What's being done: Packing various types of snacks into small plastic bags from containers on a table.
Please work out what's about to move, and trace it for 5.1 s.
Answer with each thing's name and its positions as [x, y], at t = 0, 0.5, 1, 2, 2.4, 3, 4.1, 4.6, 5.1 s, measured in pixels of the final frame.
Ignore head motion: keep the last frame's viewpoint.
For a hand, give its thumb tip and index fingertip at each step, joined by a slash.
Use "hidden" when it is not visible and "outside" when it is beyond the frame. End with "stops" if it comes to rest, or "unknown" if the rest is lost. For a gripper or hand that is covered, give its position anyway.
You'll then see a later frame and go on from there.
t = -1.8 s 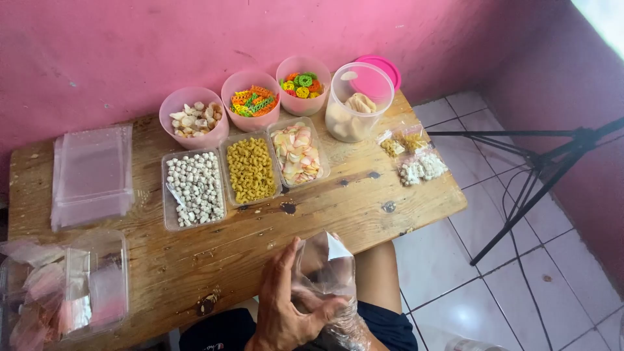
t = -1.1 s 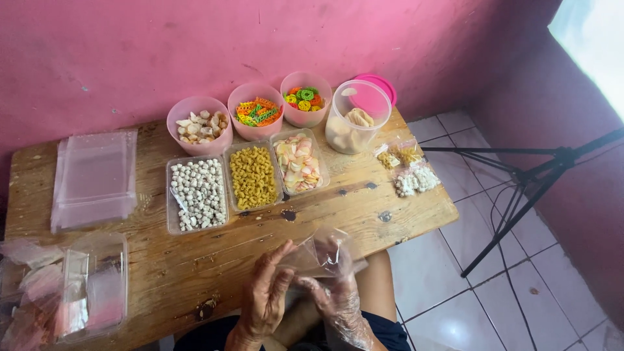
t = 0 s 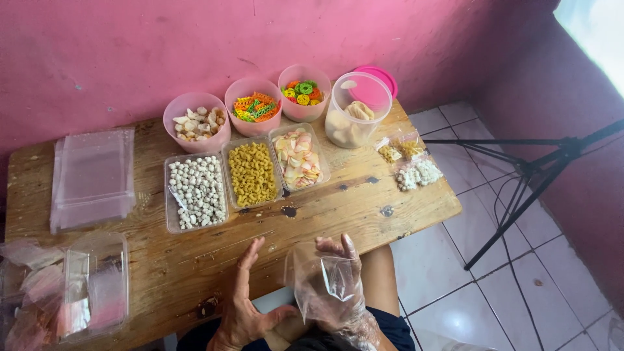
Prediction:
clear plastic zip bag: [322, 283] [234, 301] [202, 303] [249, 325] [321, 318] [267, 301] [342, 279] [362, 303] [323, 284]
left hand: [295, 313]/[254, 239] [237, 301]/[266, 273] [212, 300]/[253, 298] [236, 342]/[223, 302] [286, 324]/[277, 294] [307, 292]/[303, 291] [239, 325]/[256, 275] [263, 281]/[289, 271] [236, 303]/[230, 276]
right hand: [310, 268]/[343, 232] [324, 238]/[325, 196] [265, 322]/[269, 321] [267, 257]/[289, 217] [346, 318]/[357, 273] [342, 316]/[364, 316] [384, 293]/[387, 284] [381, 303]/[346, 320] unknown

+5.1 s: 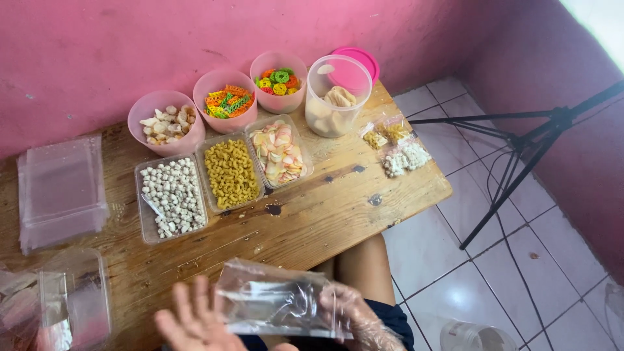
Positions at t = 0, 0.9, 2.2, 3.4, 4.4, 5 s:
clear plastic zip bag: [310, 290] [233, 262] [242, 239] [234, 236] [235, 233] [231, 241]
pink tub of colorful ring snacks: [279, 83] [279, 83] [279, 83] [277, 79] [269, 55] [300, 236]
large beige cracker: hidden hidden [252, 186] [221, 252] stops
left hand: [216, 322]/[209, 292] [262, 281]/[208, 238] [253, 262]/[204, 225] [254, 261]/[197, 225] stops

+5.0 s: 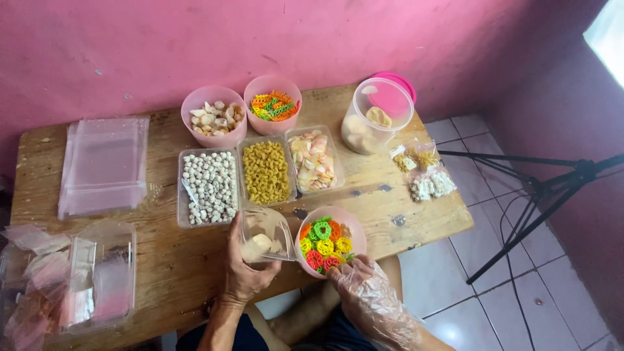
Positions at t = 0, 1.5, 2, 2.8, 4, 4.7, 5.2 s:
clear plastic zip bag: [265, 236] [276, 232] [277, 229] [276, 232] [264, 238] [255, 241] [254, 241]
pink tub of colorful ring snacks: [330, 242] [322, 246] [322, 246] [322, 246] [322, 246] [332, 148] [325, 88]
orange ring snack: [334, 230] hidden hidden [303, 213] hidden hidden hidden
left hand: [279, 257]/[239, 214] [284, 254]/[247, 214] [291, 255]/[258, 218] [289, 256]/[256, 219] [284, 263]/[233, 218] [280, 263]/[238, 218] [279, 261]/[239, 215]
right hand: [343, 275]/[330, 274] [333, 229]/[336, 230] [321, 236]/[328, 232] [327, 201]/[318, 193] [330, 238]/[328, 230] [336, 188]/[331, 183] [324, 108]/[336, 98]

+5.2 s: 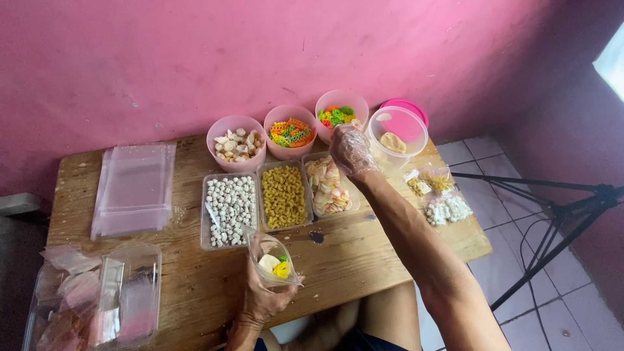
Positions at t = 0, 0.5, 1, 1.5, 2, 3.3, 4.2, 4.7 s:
clear plastic zip bag: [273, 262] [278, 259] [276, 259] [274, 266] [283, 269] [288, 267] stops
pink tub of colorful lattice sticks: [290, 131] [291, 130] [314, 147] [343, 272] [330, 262] stops
large beige cracker: [268, 264] [272, 261] [272, 264] [267, 278] [267, 285] [270, 283] stops
yellow ring snack: [282, 270] [284, 268] [285, 268] [282, 279] [281, 288] [279, 287] [280, 284] hidden
green lattice stick snack: hidden hidden hidden hidden hidden hidden [333, 236] [281, 281]
left hand: [297, 283]/[259, 237] [300, 277]/[262, 232] [299, 282]/[259, 236] [299, 285]/[269, 255] [297, 295]/[251, 256] [298, 294]/[262, 257] stops
right hand: [341, 134]/[352, 124] [311, 141]/[302, 142] [333, 180]/[327, 180] [360, 303]/[357, 305] [335, 258]/[345, 258] [340, 244]/[347, 239] [351, 236]/[345, 232] [347, 247]/[348, 242]

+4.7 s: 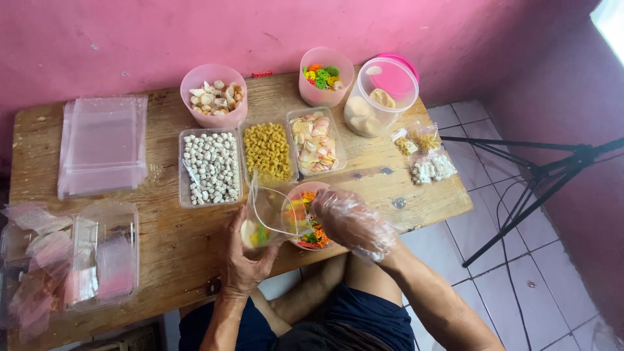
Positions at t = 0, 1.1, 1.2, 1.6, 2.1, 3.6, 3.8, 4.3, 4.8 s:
right hand: [328, 199]/[330, 194] [313, 182]/[315, 181] [328, 191]/[328, 184] [318, 200]/[315, 191] [317, 214]/[324, 210] [296, 187]/[299, 198] [306, 182]/[305, 197] [335, 184]/[343, 185] [307, 201]/[308, 203]

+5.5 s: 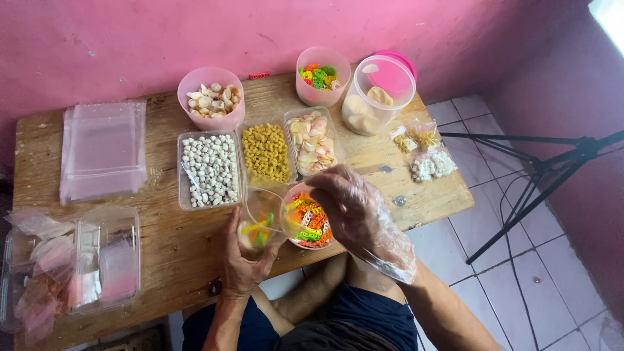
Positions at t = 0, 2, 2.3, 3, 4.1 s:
clear plastic zip bag: [263, 220] [250, 221] [249, 223] [243, 262] [245, 239]
pink tub of pale crackers: [212, 98] [206, 91] [219, 72] [332, 231] [315, 214]
left hand: [277, 248]/[235, 210] [276, 241]/[223, 203] [272, 243]/[223, 204] [283, 265]/[227, 234] [276, 257]/[231, 224]
right hand: [312, 196]/[307, 191] [243, 97]/[221, 98] [242, 115]/[238, 107] [345, 260]/[344, 256] [337, 224]/[322, 229]

